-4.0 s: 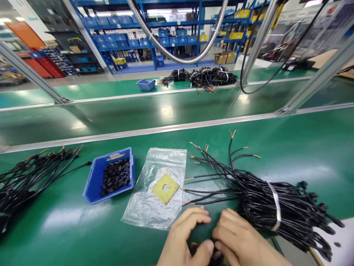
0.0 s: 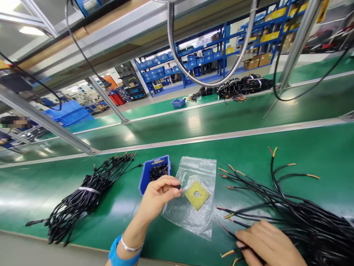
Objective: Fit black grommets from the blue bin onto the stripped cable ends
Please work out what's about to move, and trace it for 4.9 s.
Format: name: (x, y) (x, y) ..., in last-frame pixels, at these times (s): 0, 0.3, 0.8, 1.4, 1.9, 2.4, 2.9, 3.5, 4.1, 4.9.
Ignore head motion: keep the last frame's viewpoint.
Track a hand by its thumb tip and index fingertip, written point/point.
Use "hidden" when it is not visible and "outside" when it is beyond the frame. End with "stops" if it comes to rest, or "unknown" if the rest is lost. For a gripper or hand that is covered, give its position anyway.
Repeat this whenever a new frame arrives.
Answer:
small black grommet: (178, 187) (205, 193) (207, 202) (220, 227) (222, 227) (239, 248) (239, 243) (244, 250) (244, 247) (246, 248)
black cable with stripped end: (233, 236) (238, 240) (244, 240) (242, 237) (243, 239) (246, 248) (247, 245) (249, 250) stops
black cable with stripped end: (239, 250) (242, 251) (255, 255) (262, 257) (262, 259) (261, 263) (269, 263) (267, 265) (256, 248) (260, 259)
left hand: (178, 189)/(179, 186) (199, 194)/(211, 183) (206, 205)/(212, 196) (223, 230)/(218, 223) (223, 230)/(220, 222) (240, 255)/(242, 248) (241, 249)/(239, 239) (250, 261)/(247, 253) (249, 255)/(243, 251) (250, 251)/(249, 254)
right hand: (252, 238)/(239, 238) (254, 242)/(242, 244) (262, 244)/(250, 245) (258, 242)/(249, 241) (258, 243)/(249, 244) (258, 246)/(251, 252) (257, 244)/(255, 252) (258, 245)/(256, 260) (260, 242)/(257, 252) (263, 247)/(260, 258)

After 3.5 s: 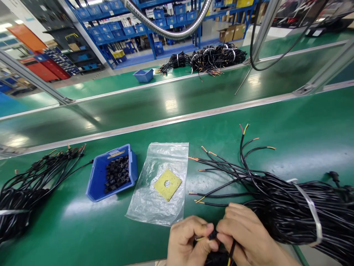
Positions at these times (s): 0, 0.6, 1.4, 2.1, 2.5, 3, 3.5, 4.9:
black cable with stripped end: (233, 248) (223, 235) (226, 241) (225, 232) (212, 214) (204, 238) hidden (209, 232)
left hand: (217, 243)/(215, 238) (216, 240)/(212, 234) (218, 235)/(216, 237) (203, 232)/(206, 226) (199, 237)/(208, 235) (117, 179)/(125, 178) (126, 163)/(132, 160) (173, 187)/(181, 182)
right hand: (225, 231)/(223, 243) (227, 228)/(224, 237) (229, 228)/(226, 241) (225, 225)/(222, 235) (215, 211)/(205, 213) (210, 226)/(211, 237) unknown

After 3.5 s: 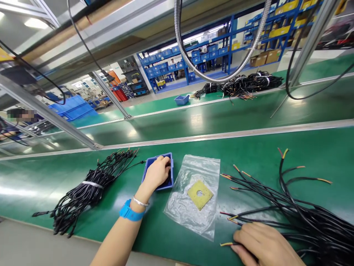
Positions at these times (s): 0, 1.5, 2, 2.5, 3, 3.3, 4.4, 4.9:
small black grommet: hidden (212, 194) (217, 226) (222, 230) (233, 239) (240, 245) hidden (247, 237)
black cable with stripped end: hidden (245, 243) (242, 235) (241, 236) (249, 243) (248, 245) (259, 248) (252, 239)
left hand: (167, 166)/(172, 165) (207, 195)/(213, 193) (220, 228)/(216, 221) (222, 234)/(218, 224) unknown

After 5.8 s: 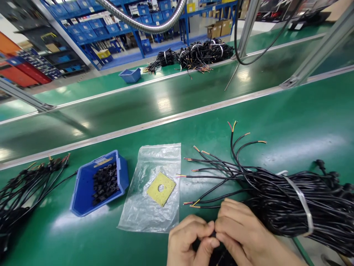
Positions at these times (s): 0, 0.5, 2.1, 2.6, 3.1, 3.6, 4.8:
small black grommet: hidden hidden hidden hidden hidden (118, 201) (188, 228)
left hand: (220, 243)/(217, 238) (216, 236)/(216, 230) (103, 187)/(117, 180) (109, 171)/(118, 164) (113, 172)/(121, 169) (115, 204)/(117, 197) (191, 235)/(187, 222)

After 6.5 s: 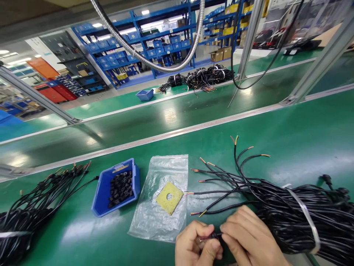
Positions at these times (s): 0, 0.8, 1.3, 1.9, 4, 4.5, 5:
small black grommet: (214, 236) (216, 234) (224, 241) (225, 239) hidden hidden hidden
small black grommet: hidden hidden hidden hidden (138, 188) (179, 195) (189, 228)
black cable with stripped end: (220, 235) (220, 233) (227, 241) (227, 239) hidden hidden hidden
black cable with stripped end: hidden hidden hidden hidden (207, 240) (207, 234) (212, 226)
left hand: (218, 242)/(214, 237) (221, 238)/(218, 239) (225, 241)/(229, 248) (226, 241)/(229, 246) (135, 193)/(141, 188) (173, 198)/(180, 194) (189, 228)/(186, 221)
right hand: (227, 233)/(222, 238) (227, 232)/(222, 242) (233, 237)/(232, 250) (234, 234)/(232, 249) (214, 231)/(210, 243) (215, 229)/(211, 237) (223, 225)/(217, 228)

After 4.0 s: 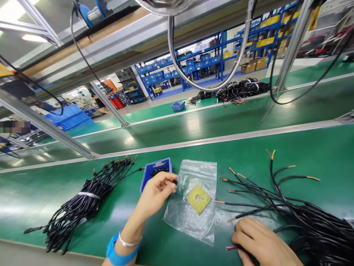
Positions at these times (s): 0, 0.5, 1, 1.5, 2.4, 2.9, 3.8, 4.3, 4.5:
small black grommet: (175, 182) (208, 197) (221, 226) (224, 226) (243, 245) (246, 248) (245, 239) (249, 247) (250, 248)
black cable with stripped end: (237, 247) (238, 240) (245, 231) (243, 234) (249, 245) (250, 247) (248, 240) (253, 248) (253, 248)
left hand: (173, 184)/(177, 182) (202, 199)/(209, 197) (221, 225)/(217, 221) (226, 227)/(221, 222) (247, 252)/(244, 242) (253, 255)/(249, 250) (248, 246)/(250, 251) (251, 251)/(251, 251) (255, 251)/(254, 254)
right hand: (245, 241)/(240, 251) (247, 238)/(242, 245) (257, 234)/(250, 234) (255, 236)/(249, 236) (258, 242)/(256, 255) (255, 241)/(261, 265) (255, 241)/(254, 253) (258, 243)/(257, 255) (257, 245)/(257, 255)

